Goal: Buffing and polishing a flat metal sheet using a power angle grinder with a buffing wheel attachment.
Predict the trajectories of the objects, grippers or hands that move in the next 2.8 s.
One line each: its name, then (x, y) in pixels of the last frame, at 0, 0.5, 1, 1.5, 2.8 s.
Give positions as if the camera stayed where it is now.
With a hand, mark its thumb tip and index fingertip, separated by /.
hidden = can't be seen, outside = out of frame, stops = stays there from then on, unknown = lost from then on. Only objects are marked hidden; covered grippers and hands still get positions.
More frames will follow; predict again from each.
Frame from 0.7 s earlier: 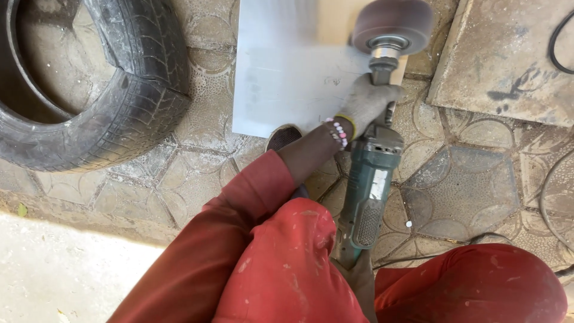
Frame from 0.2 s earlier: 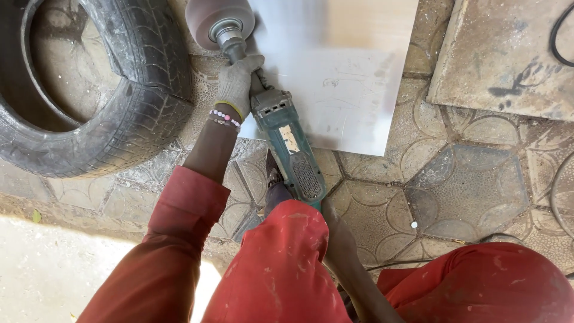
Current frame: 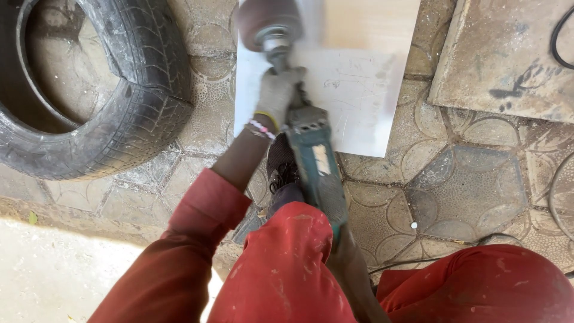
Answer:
green angle grinder with buffing wheel: (308, 127) (392, 144) (273, 112) (296, 121) (282, 182)
left hand: (306, 70)/(298, 71) (416, 92)/(409, 90) (262, 59)/(256, 60) (288, 69)/(282, 74) (264, 124)/(259, 129)
right hand: (322, 244)/(332, 228) (345, 260)/(364, 247) (313, 222)/(319, 208) (330, 234)/(337, 220) (394, 81)/(413, 93)

